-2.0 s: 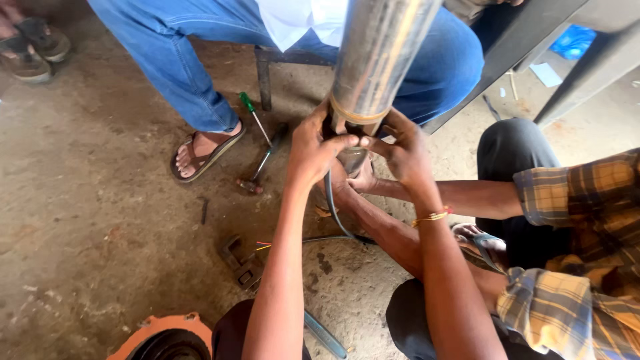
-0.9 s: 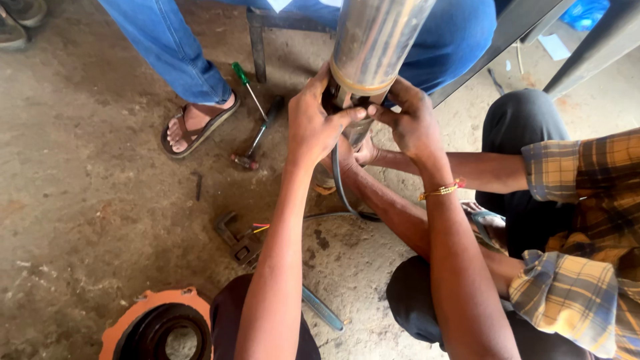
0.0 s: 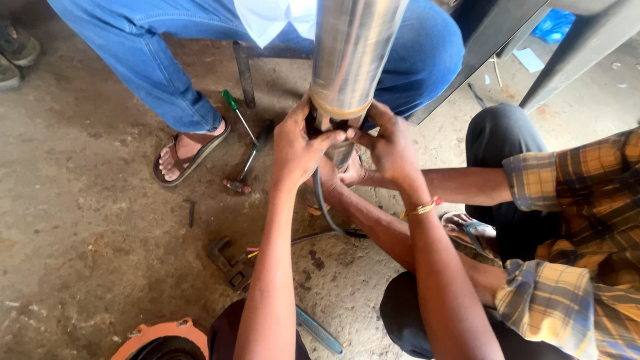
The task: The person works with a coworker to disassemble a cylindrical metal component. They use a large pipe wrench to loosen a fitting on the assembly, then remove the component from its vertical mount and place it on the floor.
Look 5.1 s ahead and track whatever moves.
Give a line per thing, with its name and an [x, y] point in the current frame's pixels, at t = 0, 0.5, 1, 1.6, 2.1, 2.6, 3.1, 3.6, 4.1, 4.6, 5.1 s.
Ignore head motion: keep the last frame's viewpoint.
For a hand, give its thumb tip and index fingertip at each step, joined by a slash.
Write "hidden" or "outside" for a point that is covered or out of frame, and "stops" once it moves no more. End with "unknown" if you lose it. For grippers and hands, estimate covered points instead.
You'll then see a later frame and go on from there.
steel cylindrical pump assembly: [347, 76] [343, 77] [342, 79] [343, 83] [342, 85] [341, 93] stops
left hand: [346, 136]/[322, 89] [343, 150]/[317, 88] [350, 145]/[319, 89] [350, 142]/[319, 86] stops
right hand: [348, 134]/[357, 98] [346, 134]/[353, 101] [348, 131]/[350, 102] [348, 129]/[348, 96] [348, 123]/[350, 90] [348, 129]/[352, 97] [349, 125]/[347, 96] [349, 124]/[349, 93] [348, 123]/[349, 86] [352, 124]/[355, 102] [349, 129]/[356, 98]

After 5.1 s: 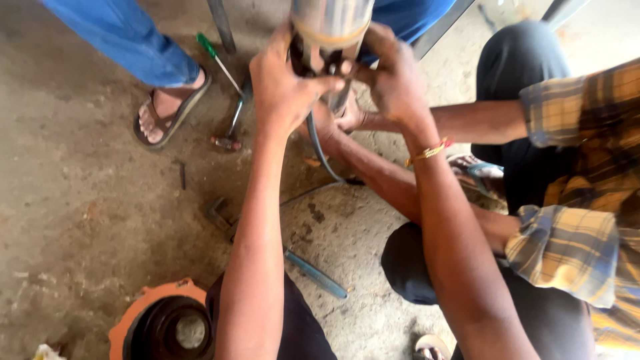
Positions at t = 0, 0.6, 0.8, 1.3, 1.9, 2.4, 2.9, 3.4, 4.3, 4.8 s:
steel cylindrical pump assembly: [329, 25] [328, 29] [326, 21] [323, 33] [324, 34] [319, 38] [319, 34] [320, 35] [317, 43] [319, 42]
left hand: [345, 79]/[310, 19] [345, 81]/[307, 13] [344, 80]/[303, 14] [340, 83]/[304, 23] [343, 86]/[311, 24] [339, 85]/[308, 34] [341, 82]/[303, 21] [337, 84]/[310, 30] [336, 81]/[299, 40] [325, 82]/[301, 47]
right hand: [341, 69]/[348, 29] [339, 71]/[342, 33] [340, 67]/[343, 30] [335, 71]/[339, 27] [337, 70]/[338, 37] [337, 69]/[338, 45] [338, 71]/[335, 39] [334, 72]/[341, 46] [336, 68]/[338, 48] [333, 72]/[342, 37]

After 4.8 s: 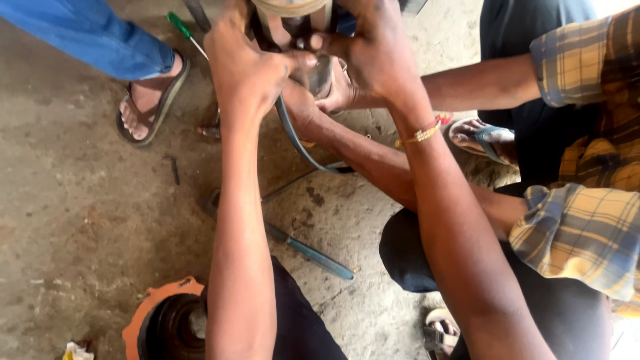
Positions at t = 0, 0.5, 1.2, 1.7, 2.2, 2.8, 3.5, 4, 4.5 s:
steel cylindrical pump assembly: [293, 10] [293, 18] [282, 8] [270, 7] [276, 12] outside outside outside [277, 6]
left hand: [307, 56]/[275, 17] [319, 54]/[280, 15] [312, 65]/outside [313, 75]/[258, 2] [313, 73]/[269, 18] [312, 73]/[256, 3] [311, 64]/[285, 20] [313, 57]/[272, 8] [307, 64]/[269, 13]
right hand: [313, 44]/[319, 0] [319, 38]/[326, 20] [310, 45]/[313, 11] [309, 53]/[294, 11] [304, 54]/[299, 19] [309, 48]/[303, 6] [310, 51]/[300, 17] [311, 46]/[297, 10] [304, 43]/[300, 11]

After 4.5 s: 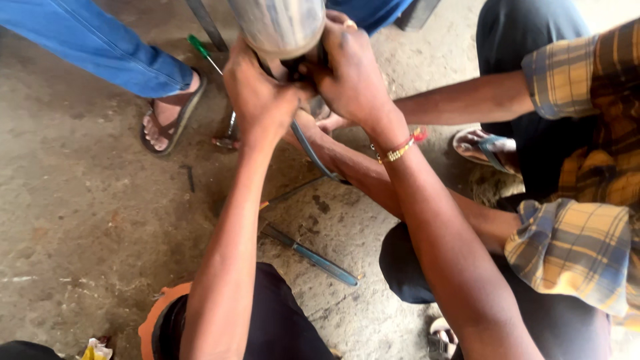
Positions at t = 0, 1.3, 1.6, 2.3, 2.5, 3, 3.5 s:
steel cylindrical pump assembly: [282, 28] [271, 25] [282, 28] [284, 40] [280, 41] [286, 31] [291, 34]
left hand: [310, 79]/[274, 34] [307, 70]/[267, 23] [313, 79]/[259, 14] [311, 84]/[289, 40] [312, 85]/[293, 48] [309, 87]/[283, 24] [319, 80]/[294, 30]
right hand: [307, 61]/[303, 32] [303, 57]/[299, 25] [307, 62]/[298, 35] [312, 61]/[312, 26] [314, 61]/[318, 35] [309, 64]/[303, 36] [315, 56]/[314, 31]

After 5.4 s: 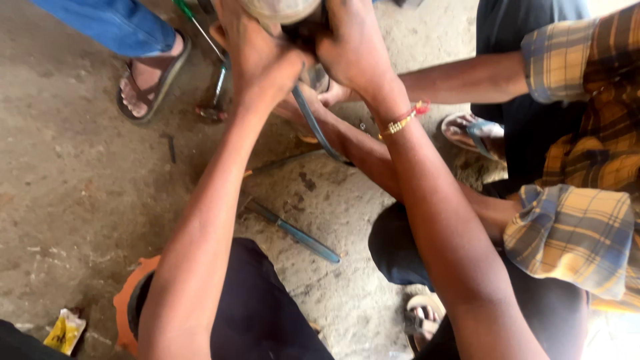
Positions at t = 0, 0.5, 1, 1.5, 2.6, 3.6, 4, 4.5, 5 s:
steel cylindrical pump assembly: [285, 10] outside [287, 8] [282, 0] outside outside outside outside outside
right hand: [312, 29]/[319, 1] [302, 21]/[304, 3] [313, 31]/[323, 8] [309, 28]/[307, 4] [307, 23]/[306, 0] [300, 34]/[285, 3] [303, 26]/outside stops

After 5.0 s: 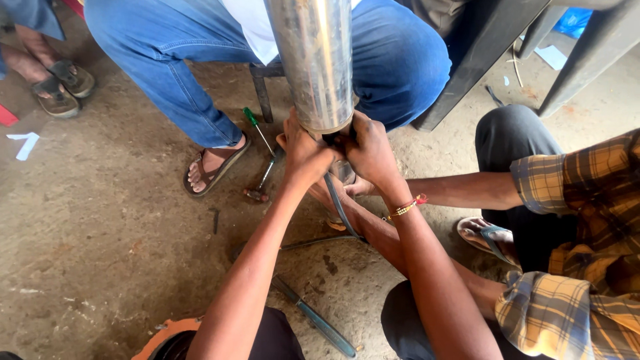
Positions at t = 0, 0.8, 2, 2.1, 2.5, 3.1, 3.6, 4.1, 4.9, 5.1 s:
steel cylindrical pump assembly: [318, 80] [315, 79] [315, 62] [316, 59] [319, 65] [314, 75] [311, 79] [326, 85] [318, 94] [327, 93]
left hand: [342, 152]/[322, 107] [343, 149]/[328, 108] [341, 151]/[320, 114] [342, 151]/[322, 111] [342, 154]/[319, 109] [342, 161]/[327, 120] [335, 163]/[329, 129] [344, 155]/[330, 118] stops

